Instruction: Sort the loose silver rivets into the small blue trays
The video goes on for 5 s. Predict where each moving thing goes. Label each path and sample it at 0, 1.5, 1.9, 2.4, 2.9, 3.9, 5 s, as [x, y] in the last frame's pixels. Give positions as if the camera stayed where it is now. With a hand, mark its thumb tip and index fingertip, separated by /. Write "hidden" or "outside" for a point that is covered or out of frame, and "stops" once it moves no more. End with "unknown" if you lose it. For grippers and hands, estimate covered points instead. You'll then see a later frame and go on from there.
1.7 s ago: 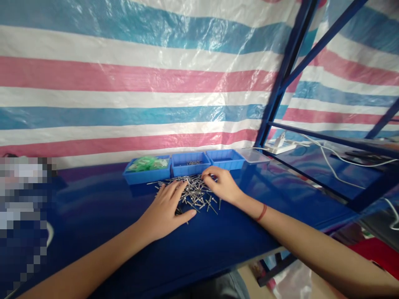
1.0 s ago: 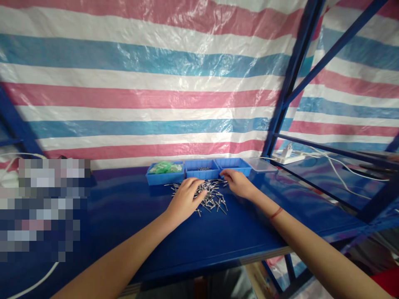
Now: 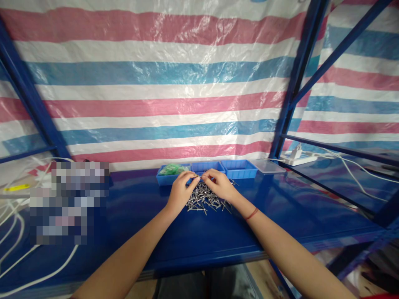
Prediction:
left hand: [198, 179]/[199, 177] [202, 183]/[205, 184] [203, 181]/[207, 184] [199, 180]/[199, 179] [204, 191]/[209, 192] [196, 178]/[200, 182] [200, 180]/[198, 177]

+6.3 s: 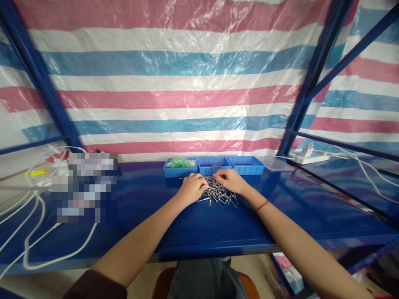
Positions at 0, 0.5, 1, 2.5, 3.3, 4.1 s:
silver rivet: hidden hidden hidden [208, 176] [208, 173] [232, 160]
left hand: [208, 185]/[207, 187] [203, 174]/[204, 179] [206, 175]/[206, 173] [207, 176]/[207, 175] [207, 176]/[206, 175] [206, 179]/[208, 174]
right hand: [215, 176]/[219, 183] [210, 175]/[209, 173] [212, 173]/[210, 173] [209, 178]/[208, 181] [211, 173]/[209, 172] [233, 162]/[231, 164]

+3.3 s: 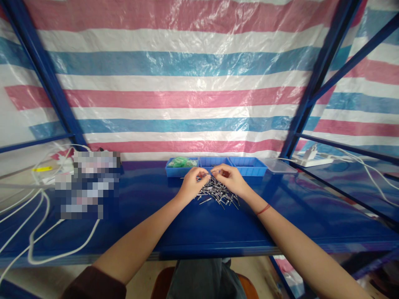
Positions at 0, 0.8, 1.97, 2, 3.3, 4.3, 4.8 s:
silver rivet: [210, 173] [234, 161] hidden hidden hidden hidden hidden
silver rivet: hidden hidden [209, 180] [209, 180] [237, 156] hidden hidden
right hand: [213, 173]/[211, 173] [235, 163]/[233, 165] [212, 184]/[211, 185] [212, 184]/[211, 185] [237, 158]/[236, 160] [210, 178]/[210, 180] [211, 175]/[212, 175]

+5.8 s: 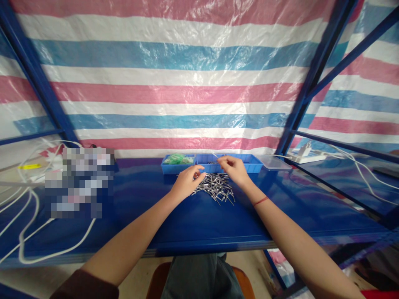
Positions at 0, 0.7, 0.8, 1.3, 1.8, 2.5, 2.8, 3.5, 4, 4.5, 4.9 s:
silver rivet: hidden hidden hidden [206, 172] [206, 171] [236, 153] hidden hidden hidden hidden hidden
left hand: [205, 174]/[205, 170] [204, 184]/[205, 186] [204, 182]/[205, 183] [205, 173]/[205, 173] [206, 175]/[206, 173] [204, 182]/[206, 181] [205, 187]/[206, 187] [206, 187]/[207, 186] [209, 190]/[208, 189] [206, 179]/[206, 182] [205, 175]/[207, 177]
right hand: [219, 161]/[217, 164] [227, 162]/[226, 163] [220, 168]/[219, 169] [208, 171]/[208, 172] [207, 172]/[207, 172] [239, 157]/[237, 158] [238, 158]/[240, 155] [217, 169]/[214, 170] [216, 171]/[213, 174] [214, 173]/[211, 176] [206, 175]/[206, 174]

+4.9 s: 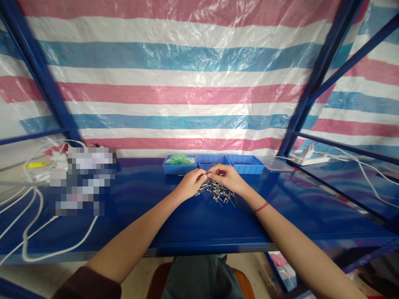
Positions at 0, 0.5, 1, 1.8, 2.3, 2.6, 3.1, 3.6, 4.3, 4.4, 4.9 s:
left hand: [207, 175]/[208, 178] [207, 177]/[206, 176] [207, 178]/[206, 171] [208, 177]/[209, 178] [207, 174]/[207, 175] [211, 177]/[210, 178] [207, 174]/[205, 172] [201, 178]/[198, 171] [198, 192]/[190, 177] [200, 194]/[194, 179] [206, 185]/[206, 181]
right hand: [208, 175]/[208, 175] [209, 175]/[207, 174] [218, 168]/[216, 171] [218, 175]/[214, 175] [209, 173]/[208, 174] [209, 172]/[210, 173] [210, 173]/[209, 173] [244, 157]/[245, 156] [231, 180]/[230, 181] [227, 181]/[227, 183] [217, 180]/[211, 179]

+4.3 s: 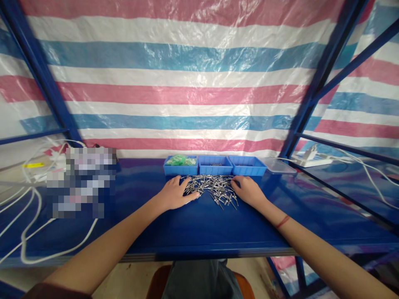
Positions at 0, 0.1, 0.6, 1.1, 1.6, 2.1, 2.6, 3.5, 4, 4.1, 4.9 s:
left hand: [199, 194]/[191, 179] [200, 196]/[194, 180] [206, 187]/[207, 183] [208, 178]/[209, 177] [211, 175]/[213, 176] [209, 175]/[208, 173] [201, 185]/[207, 186] [208, 196]/[211, 196] [206, 179]/[209, 179] [207, 180]/[210, 179] [211, 182]/[210, 183]
right hand: [232, 182]/[231, 183] [229, 183]/[228, 185] [218, 182]/[212, 180] [212, 177]/[208, 175] [213, 174]/[212, 173] [213, 174]/[212, 176] [247, 157]/[249, 156] [224, 171]/[220, 173] [214, 178]/[211, 178] stops

